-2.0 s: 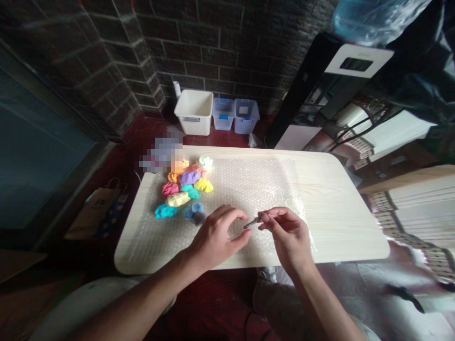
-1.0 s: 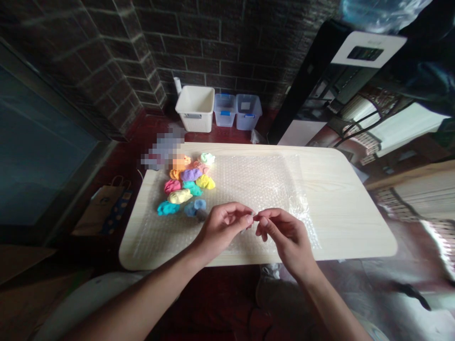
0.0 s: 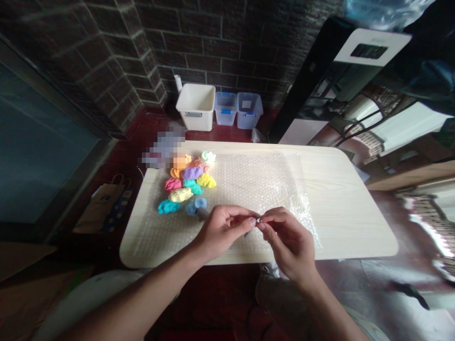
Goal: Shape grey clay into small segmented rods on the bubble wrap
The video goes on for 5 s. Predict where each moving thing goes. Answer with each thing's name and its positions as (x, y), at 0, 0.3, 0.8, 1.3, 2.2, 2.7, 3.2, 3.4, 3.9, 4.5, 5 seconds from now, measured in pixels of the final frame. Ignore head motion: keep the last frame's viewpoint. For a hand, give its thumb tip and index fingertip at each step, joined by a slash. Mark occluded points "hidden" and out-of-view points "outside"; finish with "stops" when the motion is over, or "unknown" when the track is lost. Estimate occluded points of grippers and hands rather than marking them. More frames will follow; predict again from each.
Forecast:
thin grey clay rod: (254, 225) (254, 225) (252, 227) (257, 220) hidden hidden hidden hidden (255, 216) hidden hidden
left hand: (260, 221)/(263, 219) (260, 222)/(265, 224) (259, 220)/(260, 226) (258, 220)/(262, 219) (252, 213)/(254, 214) (252, 213)/(252, 214) (253, 216)/(255, 218) (254, 215)/(255, 217) (257, 218)/(258, 220) stops
right hand: (261, 225)/(260, 224) (261, 225)/(259, 223) (258, 226)/(257, 224) (259, 224)/(259, 224) (262, 219)/(262, 214) (271, 211)/(265, 226) (264, 219)/(261, 213) (268, 215)/(261, 216) (264, 221)/(264, 213) (261, 223)/(262, 225) (261, 223)/(263, 225)

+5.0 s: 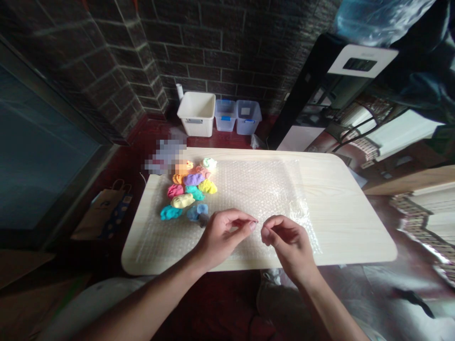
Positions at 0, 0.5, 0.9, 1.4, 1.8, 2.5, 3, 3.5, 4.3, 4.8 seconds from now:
thin grey clay rod: hidden (258, 226) (257, 228) (258, 226) (256, 227) (249, 237) (248, 238) (251, 236) (257, 227) (257, 226)

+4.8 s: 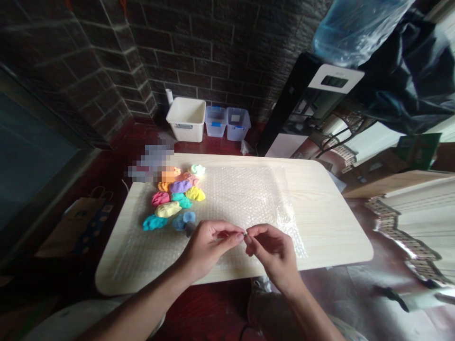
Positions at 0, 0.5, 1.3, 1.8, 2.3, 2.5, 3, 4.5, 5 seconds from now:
thin grey clay rod: (244, 234) (236, 247) (244, 239) hidden hidden hidden hidden (246, 235) (246, 235)
grey clay lump: (190, 228) (190, 228) (210, 238) (229, 234) (226, 246) (225, 247) (223, 249) (234, 241) (232, 238)
left hand: (245, 237)/(247, 236) (245, 236)/(242, 226) (211, 242)/(216, 241) (229, 232)/(235, 235) (233, 233)/(240, 244) (231, 231)/(239, 246) (234, 233)/(241, 243) (236, 244)/(243, 237) (236, 243)/(239, 237)
right hand: (246, 239)/(246, 236) (244, 244)/(242, 234) (248, 231)/(247, 231) (243, 238)/(238, 233) (237, 243)/(231, 237) (239, 242)/(231, 242) (239, 244)/(231, 240) (240, 244)/(237, 244) (238, 243)/(237, 248)

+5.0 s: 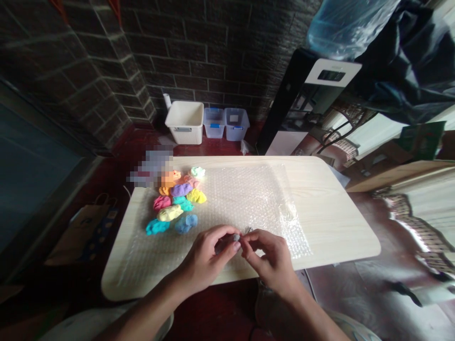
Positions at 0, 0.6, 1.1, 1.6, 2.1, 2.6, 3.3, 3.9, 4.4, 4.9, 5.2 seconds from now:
thin grey clay rod: (249, 230) (249, 230) (249, 230) (249, 230) (249, 230) (248, 242) (248, 244) (223, 226) stops
grey clay lump: (235, 239) (232, 241) (222, 235) (210, 233) (198, 232) (198, 232) (198, 232) hidden hidden hidden hidden
left hand: (239, 243)/(242, 237) (239, 245)/(240, 244) (227, 237)/(233, 234) (220, 232)/(225, 230) (242, 247)/(240, 242) (245, 248)/(241, 243) (238, 238)/(240, 242) (221, 228)/(223, 226) stops
right hand: (241, 244)/(240, 248) (240, 243)/(241, 250) (275, 216)/(278, 214) (269, 217)/(269, 222) (271, 214)/(269, 213) (279, 209)/(276, 226) (272, 215)/(269, 216) (251, 240)/(255, 234) (256, 235)/(254, 237) (254, 232)/(253, 236) (253, 233)/(248, 233)

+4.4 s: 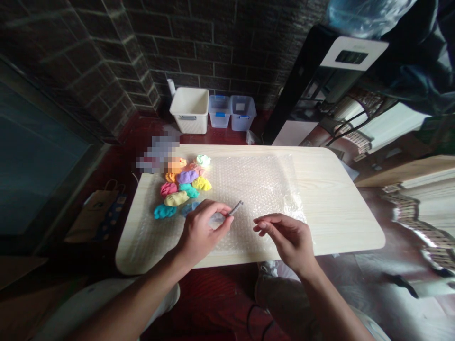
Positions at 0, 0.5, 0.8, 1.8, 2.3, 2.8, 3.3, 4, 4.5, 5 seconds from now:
right hand: (261, 223)/(258, 224) (259, 220)/(258, 223) (257, 220)/(252, 221) (252, 231)/(261, 226) (261, 218)/(253, 216) (257, 221)/(256, 223) (257, 220)/(256, 225) (249, 237)/(261, 231) (256, 228)/(250, 224) (264, 234)/(268, 234)

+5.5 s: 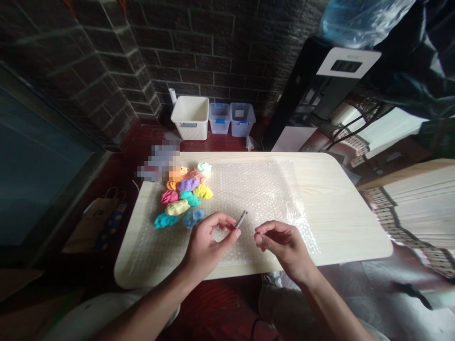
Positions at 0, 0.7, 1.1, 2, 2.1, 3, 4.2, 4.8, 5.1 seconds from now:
thin grey clay rod: (241, 220) (248, 230) (249, 230) (245, 233) (245, 233) (247, 235) (242, 249) stops
left hand: (237, 230)/(235, 226) (252, 241)/(250, 240) (251, 246)/(249, 242) (250, 240)/(246, 237) (251, 241)/(247, 238) (245, 235)/(249, 238) (246, 233)/(247, 245) stops
right hand: (256, 238)/(256, 234) (250, 234)/(251, 229) (248, 238)/(249, 235) (247, 235)/(250, 238) (245, 241)/(248, 238) (246, 243)/(248, 237) (247, 242)/(247, 245) (250, 243)/(247, 240) (249, 244)/(244, 237)

